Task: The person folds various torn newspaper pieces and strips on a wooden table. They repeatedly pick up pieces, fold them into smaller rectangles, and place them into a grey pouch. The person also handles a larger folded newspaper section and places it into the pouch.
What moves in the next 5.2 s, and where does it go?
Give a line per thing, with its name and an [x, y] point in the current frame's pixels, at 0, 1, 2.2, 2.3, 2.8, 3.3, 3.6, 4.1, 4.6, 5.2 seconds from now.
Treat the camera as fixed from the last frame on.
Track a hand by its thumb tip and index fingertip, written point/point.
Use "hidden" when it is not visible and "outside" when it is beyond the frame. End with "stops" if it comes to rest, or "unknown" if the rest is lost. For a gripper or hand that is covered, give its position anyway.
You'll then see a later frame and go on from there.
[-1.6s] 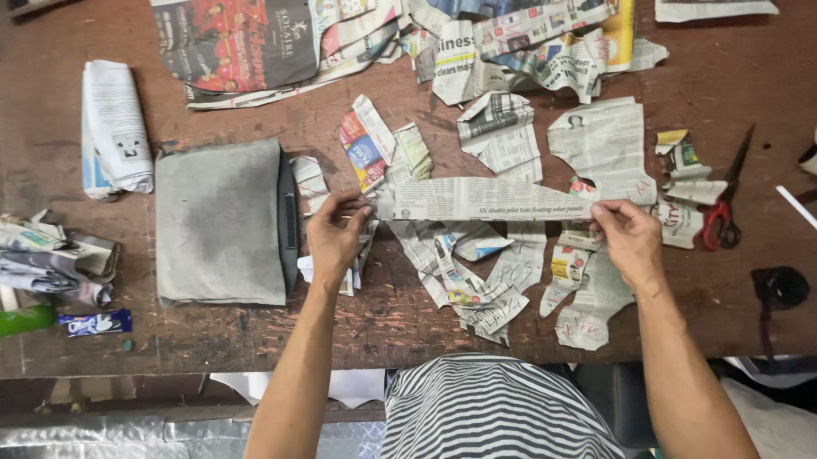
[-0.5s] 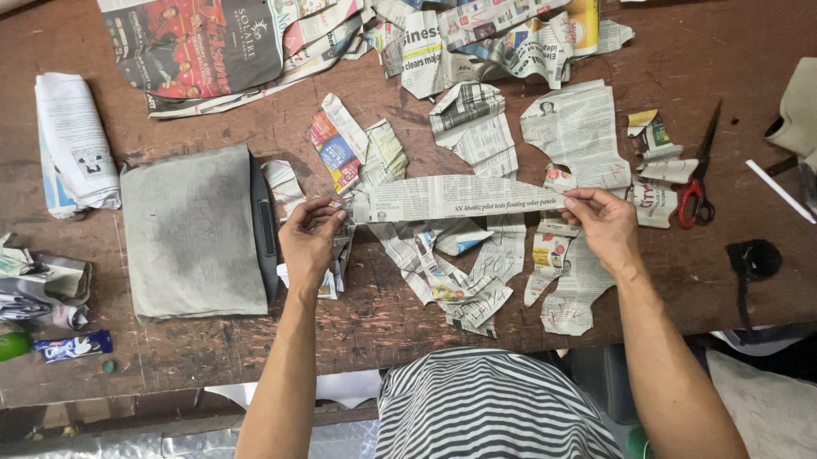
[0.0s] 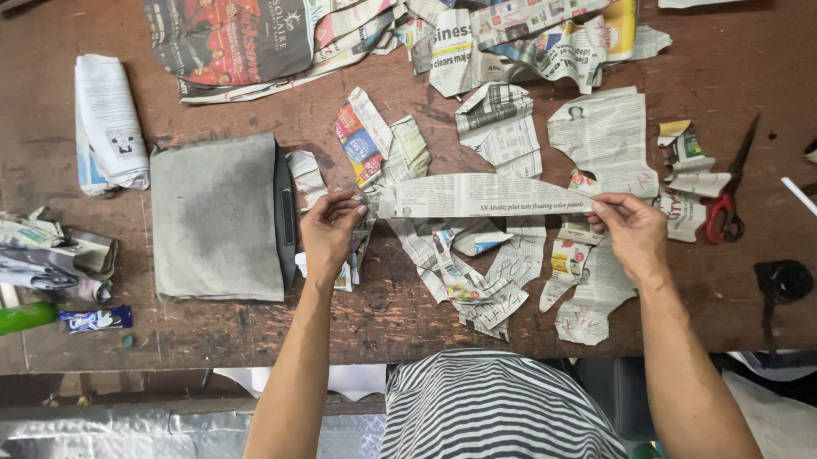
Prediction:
tapered newspaper strip with headline: [483, 196] [448, 210] [507, 195] [510, 194] [488, 195] [511, 204] [569, 175] [429, 223] [380, 198] [338, 204]
newspaper piece with red and blue advert: [378, 163] [378, 163] [378, 163] [378, 163] [388, 182] [401, 170] [388, 175] [389, 160] [407, 163] [371, 179]
small newspaper strip with blue and pink print: [477, 240] [477, 240] [477, 240] [477, 240] [477, 240] [477, 240] [477, 240] [478, 227] [478, 215] [448, 143]
left hand: [362, 209]/[352, 193] [384, 124]/[388, 111] [456, 263]/[433, 251] [458, 257]/[434, 245] [433, 228]/[392, 228] [432, 208]/[417, 207] [397, 208]/[377, 194] [406, 231]/[427, 227] [374, 204]/[373, 187] [342, 226]/[338, 206]
right hand: [596, 208]/[594, 200] [502, 308]/[500, 294] [590, 235]/[598, 217] [588, 232]/[605, 206] [509, 193]/[518, 171] [528, 208]/[530, 202] [584, 150]/[582, 136] [440, 219]/[442, 190] [481, 191]/[482, 164] [455, 154]/[441, 147]

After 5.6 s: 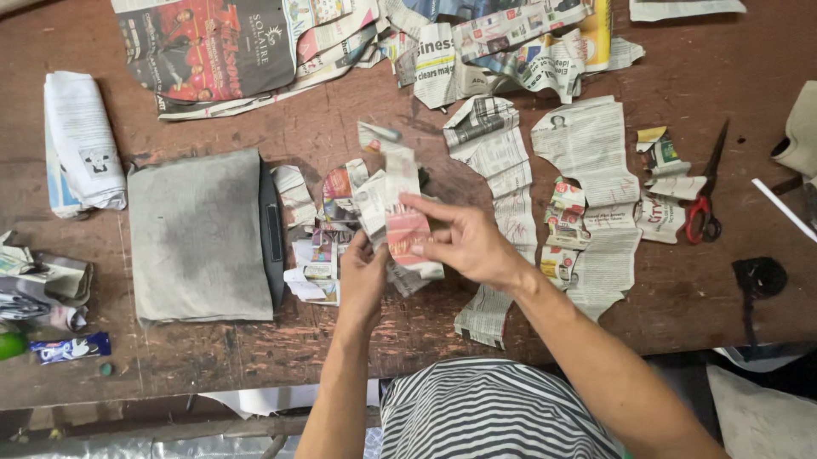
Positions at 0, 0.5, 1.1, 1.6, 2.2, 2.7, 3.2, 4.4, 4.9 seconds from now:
newspaper piece with red and blue advert: [347, 191] [372, 210] [418, 159] [454, 203] [448, 220] [422, 90] [436, 223] [404, 211] [404, 211]
small newspaper strip with blue and pink print: [403, 204] [429, 230] hidden hidden hidden hidden hidden hidden hidden
long curved newspaper piece with dark end: [511, 204] [511, 204] [493, 275] [481, 238] [484, 254] [465, 188] [452, 139] stops
large newspaper piece with portrait: [597, 204] [597, 204] [597, 204] [597, 204] [597, 204] [597, 204] [607, 219] [490, 205] [465, 191]
newspaper strip with red CityMall lettering: [666, 185] [666, 185] [666, 185] [666, 185] [666, 185] [666, 185] [666, 185] [666, 185] [722, 141]
left hand: [391, 243]/[390, 223] [417, 245]/[417, 234] [416, 195]/[419, 190] [463, 265]/[452, 253] [466, 297]/[448, 235] [406, 104]/[407, 92] [463, 284]/[477, 265] [474, 271]/[461, 238] [469, 269]/[456, 237]
right hand: [415, 247]/[402, 196] [441, 277]/[422, 222] [506, 286]/[501, 281] [488, 273]/[484, 255] [483, 284]/[472, 253] [660, 204]/[665, 181] [630, 252]/[632, 238] [540, 252]/[531, 238] [753, 171]/[754, 164]

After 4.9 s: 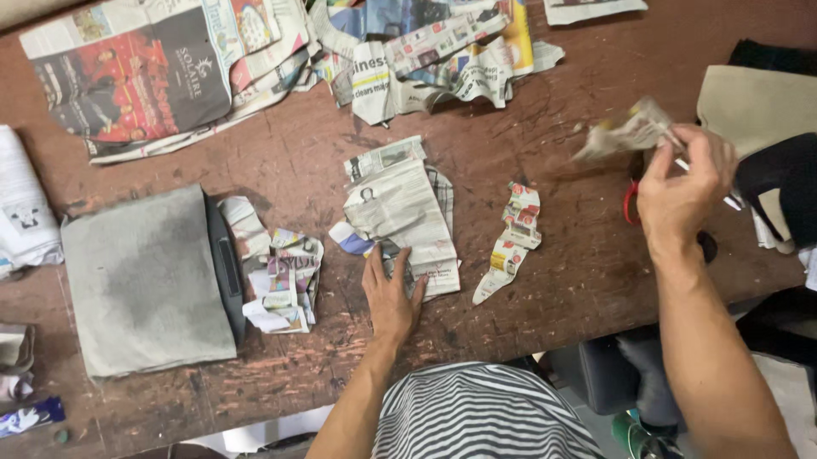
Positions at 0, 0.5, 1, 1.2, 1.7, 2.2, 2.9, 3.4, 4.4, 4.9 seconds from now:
narrow newspaper piece with red and yellow adverts: [513, 242] [493, 266] [454, 201] [425, 252] [431, 262] stops
newspaper strip with red CityMall lettering: [628, 133] [514, 202] [446, 165] [425, 222] [411, 222] [412, 220] [421, 187] [416, 169] [564, 136] [557, 137]
black tape measure: [706, 247] [706, 247] [706, 247] [706, 247] [706, 247] [706, 247] [685, 249] [563, 249] [563, 249] [550, 252]
left hand: [423, 279]/[405, 250] [422, 280]/[404, 250] [425, 278]/[409, 249] [396, 263]/[385, 248] [422, 268]/[408, 251] [418, 268]/[420, 257] [403, 197]/[399, 189] [398, 178]/[391, 169] [430, 184]/[427, 170] [443, 300]/[424, 272]
right hand: [658, 156]/[657, 150] [504, 262]/[512, 228] [480, 211]/[480, 205] [442, 270]/[433, 254] [625, 201]/[630, 188] [598, 233]/[610, 221] [665, 248]/[695, 238] [480, 268]/[492, 236] [587, 135]/[581, 136] [535, 278]/[549, 234]

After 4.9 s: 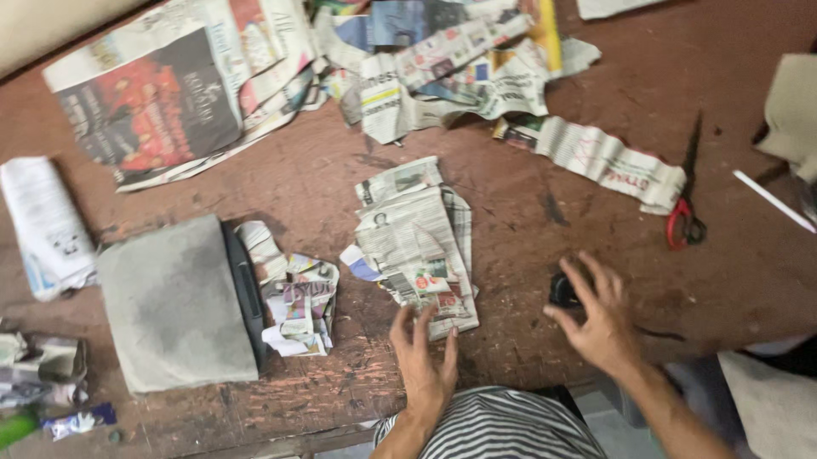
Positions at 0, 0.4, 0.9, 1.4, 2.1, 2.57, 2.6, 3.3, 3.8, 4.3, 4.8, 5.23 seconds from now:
black tape measure: [567, 291] [463, 288] [418, 290] [440, 293] stops
grey pouch: [179, 303] [179, 303] [179, 303] [195, 284] outside outside outside outside outside outside outside outside
left hand: [450, 334]/[428, 306] [456, 309]/[430, 267] [258, 360]/[236, 348] [247, 308]/[225, 285] outside outside outside outside outside outside outside outside
right hand: [550, 311]/[567, 264] [467, 307]/[461, 263] [429, 310]/[429, 272] [282, 363]/[260, 328] [91, 385]/[71, 385] [68, 386]/[72, 372] [80, 374]/[81, 364] [103, 357]/[77, 359] [88, 371]/[66, 356] [126, 344]/[102, 333] [108, 371]/[91, 355] [109, 364]/[75, 362]

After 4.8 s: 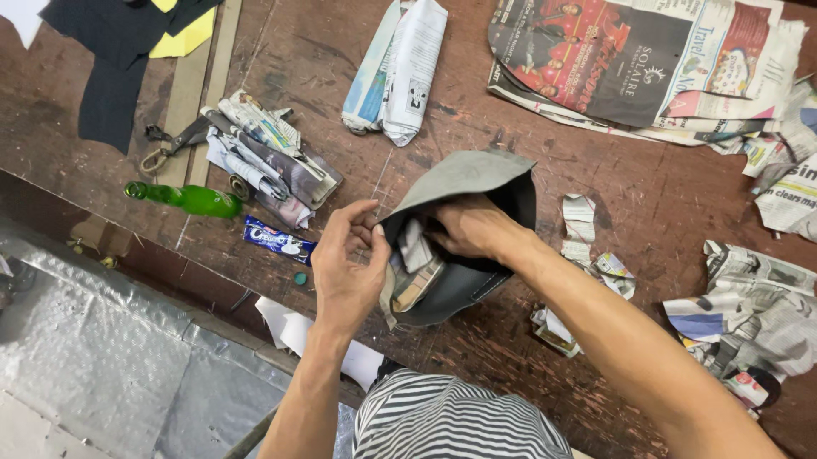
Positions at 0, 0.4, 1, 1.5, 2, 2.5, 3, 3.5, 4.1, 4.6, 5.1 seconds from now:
grey pouch: [457, 232] [452, 234] [449, 243] [463, 243] [465, 255] [461, 256] [449, 259] [447, 262] [435, 271] [474, 285] [522, 285]
white paper strip with red markings: hidden hidden hidden hidden hidden hidden hidden hidden [465, 280] [670, 343] [736, 392]
folded newspaper strips with maroon patch: hidden hidden hidden hidden hidden hidden hidden hidden [408, 292] [645, 314] [773, 366]
left hand: [381, 230]/[373, 202] [384, 231]/[376, 200] [383, 237]/[375, 207] [384, 235]/[375, 205] [402, 257]/[392, 224] [399, 247]/[389, 215] [396, 240]/[386, 207] [378, 236]/[366, 203] [386, 242]/[377, 209] [420, 277]/[421, 243] [493, 320]/[507, 302]
right hand: [431, 234]/[418, 209] [472, 238]/[453, 216] [446, 228]/[436, 210] [462, 239]/[444, 228] [487, 262]/[457, 255] [498, 270]/[467, 250] [449, 237]/[440, 208] [441, 227]/[423, 217] [475, 267]/[455, 253] [619, 326]/[613, 300] [724, 406]/[734, 381]

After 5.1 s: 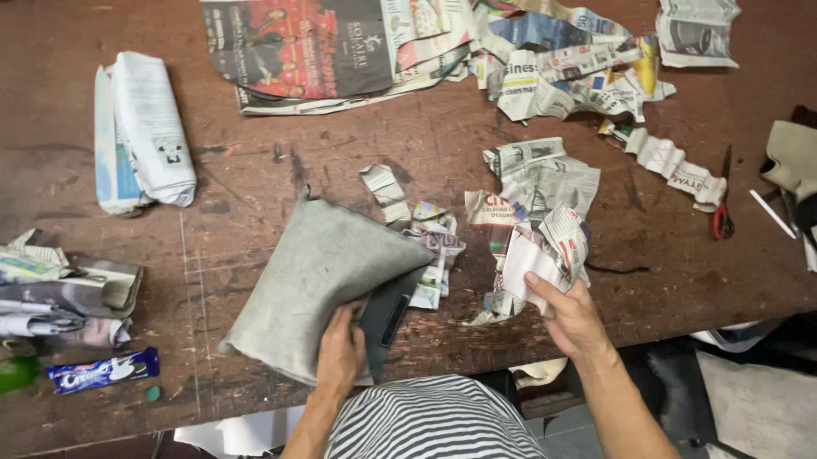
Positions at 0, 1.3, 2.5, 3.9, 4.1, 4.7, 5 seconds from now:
grey pouch: [325, 291] [335, 251] stops
white paper strip with red markings: [534, 265] [553, 225] [550, 237] [601, 227] [599, 228] [595, 243] [584, 227]
folded newspaper strips with maroon patch: [498, 242] [614, 225] [805, 184] stops
left hand: [355, 327]/[358, 303] [512, 231]/[470, 213] [473, 226]/[480, 228] [512, 309]/[506, 317] [506, 307]/[506, 314] [513, 337]/[508, 343] [522, 322]/[513, 326]
right hand: [531, 280]/[530, 257] [590, 229]/[578, 220] [633, 250]/[637, 240] [659, 150]/[670, 140] [665, 158]/[674, 148] [638, 166]/[641, 158] [627, 157]/[625, 150]

